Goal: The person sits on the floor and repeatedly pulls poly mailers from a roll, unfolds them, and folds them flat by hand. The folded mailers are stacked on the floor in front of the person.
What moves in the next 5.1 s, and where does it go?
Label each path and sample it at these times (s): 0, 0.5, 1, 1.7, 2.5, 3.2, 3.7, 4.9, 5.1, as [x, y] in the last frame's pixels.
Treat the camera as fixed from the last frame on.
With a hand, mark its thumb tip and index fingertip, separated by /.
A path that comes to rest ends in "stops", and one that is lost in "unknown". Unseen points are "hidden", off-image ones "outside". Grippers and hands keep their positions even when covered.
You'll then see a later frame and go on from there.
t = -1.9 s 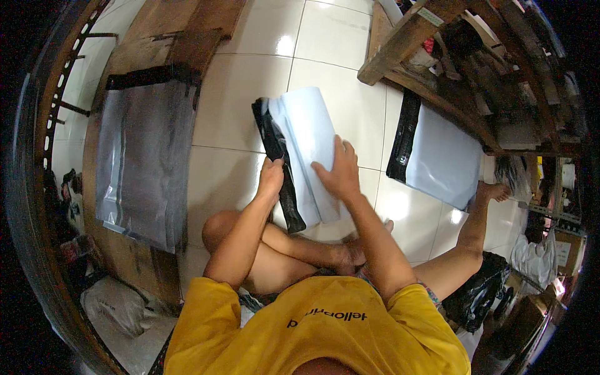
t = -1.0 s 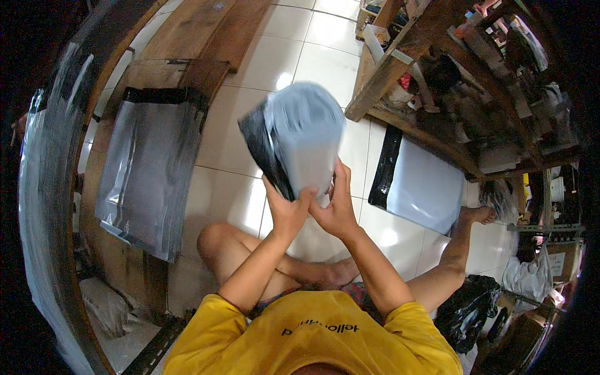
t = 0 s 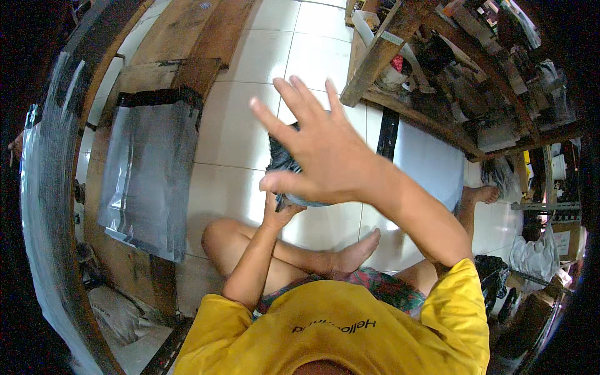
stack of pale blue poly mailers with black flaps: [295, 169] [282, 181] [310, 177] [317, 156] [305, 137] [285, 162] stops
left hand: [307, 210]/[281, 171] [309, 207]/[281, 166] [307, 206]/[284, 169] [284, 192]/[284, 178] [263, 153]/[257, 150] [250, 161]/[247, 161] [252, 160]/[248, 159] [225, 153]/[218, 145] [222, 155]/[214, 146]
right hand: [259, 185]/[259, 77] [239, 202]/[227, 96] [268, 167]/[269, 70] [318, 216]/[346, 185] [343, 163]/[355, 153] [278, 173]/[293, 141] [298, 165]/[299, 157] [356, 174]/[362, 167] [355, 175]/[361, 165]

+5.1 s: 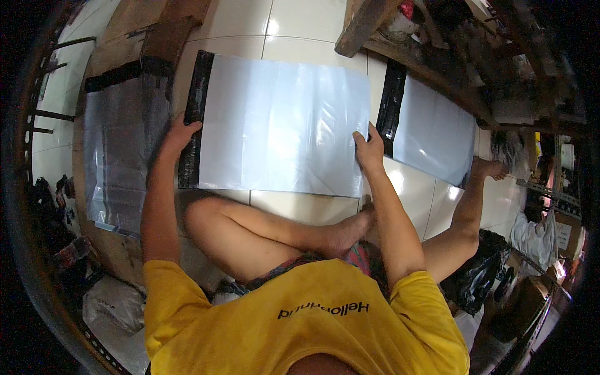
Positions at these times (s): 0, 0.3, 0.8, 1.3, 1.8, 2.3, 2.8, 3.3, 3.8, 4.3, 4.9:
left hand: [201, 122]/[194, 112] [201, 121]/[187, 111] [200, 119]/[188, 106] [201, 122]/[188, 106] [323, 181]/[321, 149] [252, 155]/[243, 126] [284, 134]/[273, 109] [259, 93]/[245, 69] [249, 87]/[237, 67] [318, 179]/[312, 149] [265, 183]/[266, 162]
right hand: [355, 135]/[362, 123] [354, 137]/[361, 129] [341, 146]/[361, 125] [315, 177]/[329, 150] [317, 181]/[330, 153] [322, 160]/[338, 134] [319, 108]/[335, 80] [323, 109]/[335, 80] [318, 178]/[329, 150] [320, 178]/[327, 151] [312, 179]/[319, 160]

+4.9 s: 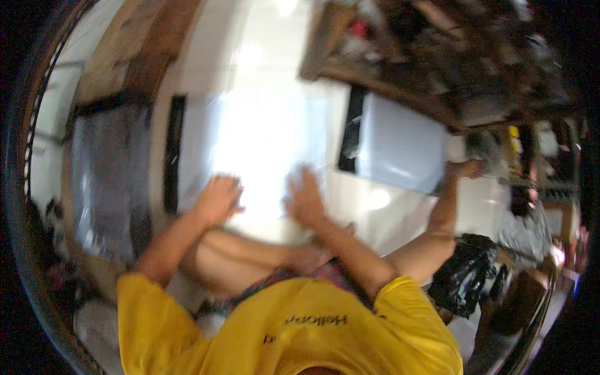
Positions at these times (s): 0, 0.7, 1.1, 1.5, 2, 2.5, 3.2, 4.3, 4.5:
stack of pale blue poly mailers with black flaps: [248, 153] [251, 150] [247, 149] [245, 148] [250, 149] [249, 148] [252, 147] [252, 125] [257, 122]
left hand: [239, 207]/[239, 187] [241, 204]/[240, 197] [232, 199]/[235, 195] [194, 194]/[198, 191] [187, 189]/[187, 176] [195, 190]/[190, 174] [210, 177]/[206, 167] [242, 147]/[243, 120] [250, 143]/[251, 119]
right hand: [284, 201]/[289, 182] [274, 207]/[271, 199] [303, 215]/[297, 198] [315, 207]/[309, 196] [327, 173]/[328, 168] [315, 188]/[305, 172] [312, 167]/[324, 153] [292, 136]/[294, 120] [285, 134]/[284, 115]

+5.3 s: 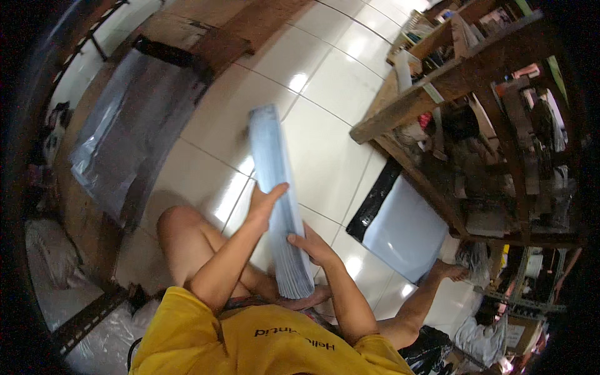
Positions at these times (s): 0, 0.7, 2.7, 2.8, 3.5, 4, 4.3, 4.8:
stack of pale blue poly mailers with black flaps: [279, 199] [347, 183] [342, 171] [340, 175] [348, 161] [340, 174] [338, 167] [334, 171]
left hand: [285, 185]/[274, 177] [309, 221]/[294, 168] [291, 212]/[277, 175] [290, 211]/[275, 174] [297, 207]/[282, 168] [295, 207]/[278, 174] [291, 204]/[280, 170] [296, 211]/[279, 171]
right hand: [285, 236]/[287, 223] [296, 246]/[317, 189] [254, 94]/[317, 13] [255, 58]/outside outside [246, 89]/[321, 15] [321, 11]/outside [278, 93]/outside

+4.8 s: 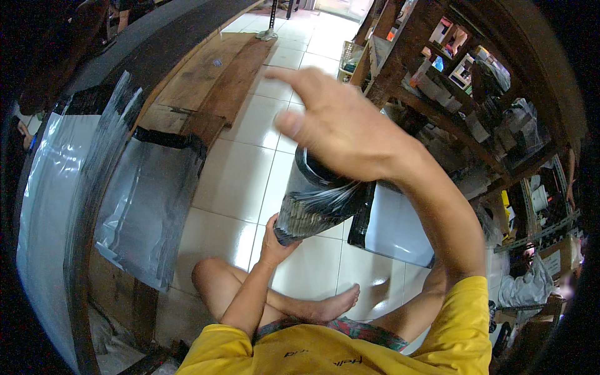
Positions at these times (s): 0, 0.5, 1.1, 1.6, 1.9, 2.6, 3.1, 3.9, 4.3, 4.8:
stack of pale blue poly mailers with black flaps: [319, 200] [316, 200] [316, 201] [318, 203] [319, 203] [323, 185] [283, 207] [289, 212] [271, 213] [282, 209]
left hand: [300, 240]/[277, 212] [300, 239]/[278, 211] [298, 238]/[279, 212] [298, 237]/[279, 211] [300, 236]/[280, 211] [292, 231]/[278, 212] [290, 241]/[273, 216] [283, 238]/[278, 230] [238, 223]/[222, 204] [238, 217]/[228, 210]
right hand: [271, 145]/[274, 93] [270, 134]/[276, 89] [267, 132]/[272, 79] [267, 136]/[269, 83] [280, 138]/[281, 77] [397, 122]/[367, 89] [285, 216]/[291, 216] [309, 229]/[312, 227] [307, 228]/[317, 225] [327, 215]/[329, 205]

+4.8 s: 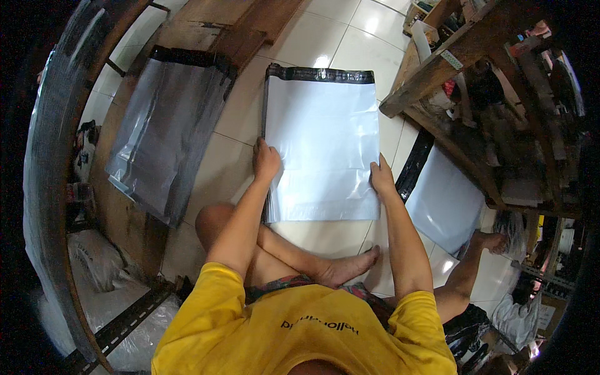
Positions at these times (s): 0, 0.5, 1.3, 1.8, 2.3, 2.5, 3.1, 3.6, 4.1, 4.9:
stack of pale blue poly mailers with black flaps: [322, 145] [326, 144] [324, 146] [329, 140] [323, 142] [326, 142] [322, 143] [319, 149] [321, 147] [326, 134]
left hand: [269, 148]/[260, 138] [274, 151]/[267, 142] [270, 160]/[264, 156] [274, 131]/[272, 131] [287, 146]/[269, 129] [320, 213]/[326, 181] [302, 227]/[306, 209] [303, 226]/[315, 202] [299, 226]/[311, 202] [313, 232]/[323, 214]
right hand: [371, 163]/[375, 152] [380, 152]/[382, 141] [379, 154]/[381, 145] [384, 145]/[387, 142] [369, 158]/[371, 142] [358, 181]/[352, 166] [298, 200]/[304, 174] [347, 190]/[363, 167] [352, 190]/[364, 167] [292, 213]/[274, 197]

